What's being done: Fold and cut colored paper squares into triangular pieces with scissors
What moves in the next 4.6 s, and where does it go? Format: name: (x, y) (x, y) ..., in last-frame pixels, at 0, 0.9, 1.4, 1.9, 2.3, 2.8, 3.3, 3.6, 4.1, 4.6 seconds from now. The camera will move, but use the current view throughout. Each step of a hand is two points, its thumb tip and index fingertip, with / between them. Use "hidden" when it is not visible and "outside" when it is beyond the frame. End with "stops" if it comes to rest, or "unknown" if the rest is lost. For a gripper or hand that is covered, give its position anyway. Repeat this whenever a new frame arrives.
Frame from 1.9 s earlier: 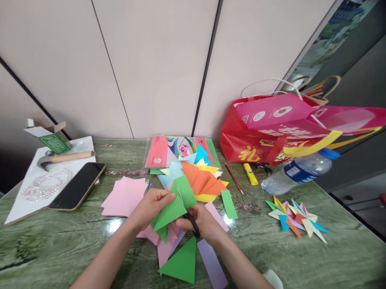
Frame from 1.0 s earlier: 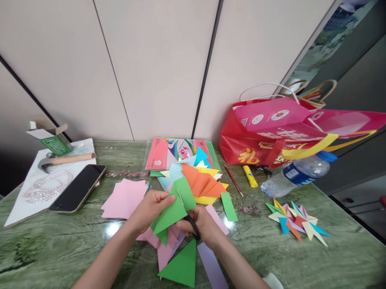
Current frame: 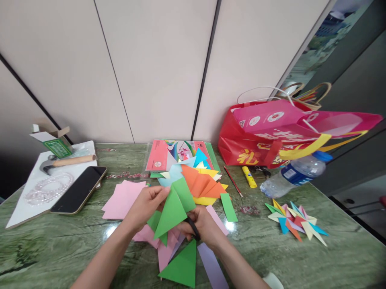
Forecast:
black-handled scissors: (189, 221) (188, 222) (188, 223) (187, 220) (187, 222) (186, 222) (186, 221) (187, 219) (221, 198) (214, 200)
folded green paper: (172, 213) (171, 223) (171, 224) (170, 224) (171, 225) (171, 229) (171, 229) (172, 229) (165, 221) (157, 218)
green paper strip: hidden hidden hidden hidden hidden hidden hidden (190, 200) (231, 193) (244, 223)
left hand: (173, 189)/(162, 204) (176, 196)/(167, 210) (177, 196)/(164, 210) (176, 196)/(166, 210) (175, 195)/(168, 209) (175, 198)/(168, 213) (174, 198)/(168, 212) (175, 197)/(169, 211) (172, 194)/(164, 208) (166, 195)/(168, 198)
right hand: (174, 231)/(176, 226) (175, 234)/(174, 219) (176, 233)/(175, 224) (177, 234)/(184, 229) (176, 235)/(182, 232) (175, 231)/(175, 229) (176, 230)/(181, 231) (175, 222)/(181, 227) (217, 192)/(215, 184) (201, 194)/(206, 189)

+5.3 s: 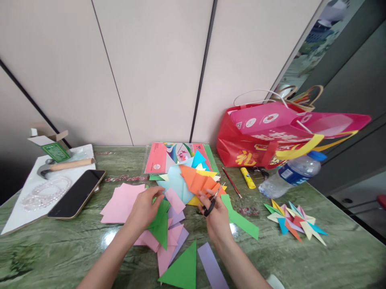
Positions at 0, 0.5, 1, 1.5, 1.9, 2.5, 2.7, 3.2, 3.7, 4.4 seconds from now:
black-handled scissors: (211, 202) (213, 202) (206, 204) (189, 216) (183, 224) stops
folded orange paper: (193, 181) (183, 184) (172, 186) (163, 176) (167, 178) (170, 182) (170, 183) (171, 182) stops
left hand: (165, 195)/(167, 193) (173, 191)/(177, 192) (173, 193)/(174, 192) (162, 186)/(160, 183) (166, 190)/(164, 187) (176, 199)/(177, 209) (176, 199)/(175, 212) (176, 200)/(173, 215) stops
right hand: (201, 195)/(207, 191) (200, 196)/(206, 188) (189, 205)/(195, 193) (174, 224)/(179, 211) (170, 240)/(170, 222) (171, 237)/(172, 226) (172, 239)/(171, 225) (172, 241)/(170, 227) (173, 244)/(171, 228) (171, 241)/(171, 228)

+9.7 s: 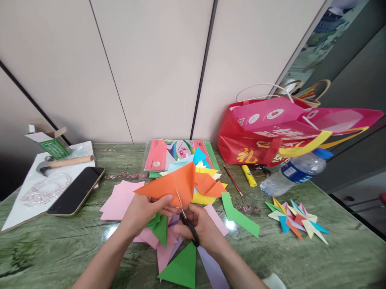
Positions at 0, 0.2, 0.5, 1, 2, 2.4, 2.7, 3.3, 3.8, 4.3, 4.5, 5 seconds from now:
left hand: (176, 197)/(175, 200) (176, 199)/(176, 200) (176, 199)/(176, 207) (177, 200)/(177, 208) (176, 200)/(177, 211) (173, 194)/(172, 200) (172, 191)/(170, 194) (173, 191)/(171, 193) (174, 193)/(171, 196) (175, 195)/(172, 199) stops
right hand: (172, 235)/(176, 217) (173, 240)/(174, 217) (174, 235)/(175, 218) (173, 234)/(176, 219) (172, 231)/(177, 222) (174, 227)/(177, 221) (172, 228)/(176, 220) (176, 231)/(175, 213) (175, 228)/(179, 205) (173, 234)/(176, 212) stops

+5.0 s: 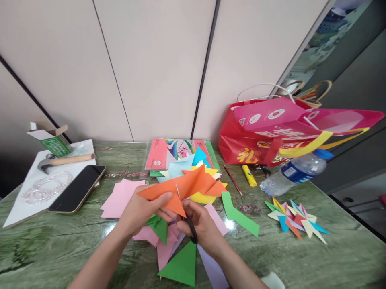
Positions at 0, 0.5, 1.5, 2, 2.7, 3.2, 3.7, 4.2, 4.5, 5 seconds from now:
black-handled scissors: (187, 218) (187, 217) (187, 218) (189, 216) (189, 214) (190, 210) (198, 201) (201, 213) (202, 210) (207, 212)
folded orange paper: (176, 190) (175, 191) (174, 192) (179, 194) (179, 194) (178, 193) (178, 196) (174, 182) (164, 203) (184, 206)
orange paper triangle: hidden hidden hidden hidden hidden (161, 197) (150, 203) (164, 217) stops
left hand: (177, 194)/(173, 198) (177, 194)/(173, 198) (178, 195)/(174, 200) (182, 200)/(180, 203) (182, 200)/(179, 205) (170, 198)/(166, 204) (153, 189)/(151, 178) (148, 171)/(158, 176) (163, 186)/(170, 183) (178, 196)/(184, 192)
right hand: (175, 230)/(176, 212) (173, 227)/(177, 213) (173, 225)/(176, 212) (173, 229)/(181, 209) (173, 229)/(181, 211) (178, 214)/(183, 209) (188, 201)/(195, 195) (197, 205)/(199, 200) (201, 205)/(199, 202) (206, 205)/(211, 201)

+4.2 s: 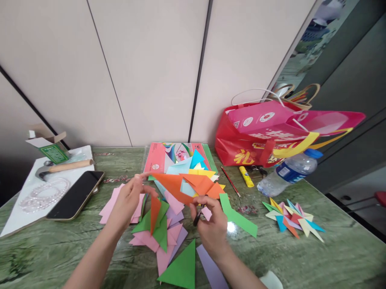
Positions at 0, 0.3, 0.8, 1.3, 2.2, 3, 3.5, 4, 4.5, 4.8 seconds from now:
black-handled scissors: (199, 215) (200, 212) (205, 214) (208, 205) (183, 220) stops
folded orange paper: (173, 185) (163, 207) (183, 209) (178, 193) (166, 180) (172, 186) stops
left hand: (147, 175)/(157, 180) (161, 189)/(168, 187) (176, 199)/(182, 195) (177, 197)/(168, 179) (166, 196)/(165, 185) (169, 202)/(172, 192) stops
right hand: (195, 208)/(197, 203) (199, 208)/(197, 204) (204, 208)/(208, 203) (192, 201)/(199, 196) (170, 241)/(173, 220) (170, 235)/(171, 218) stops

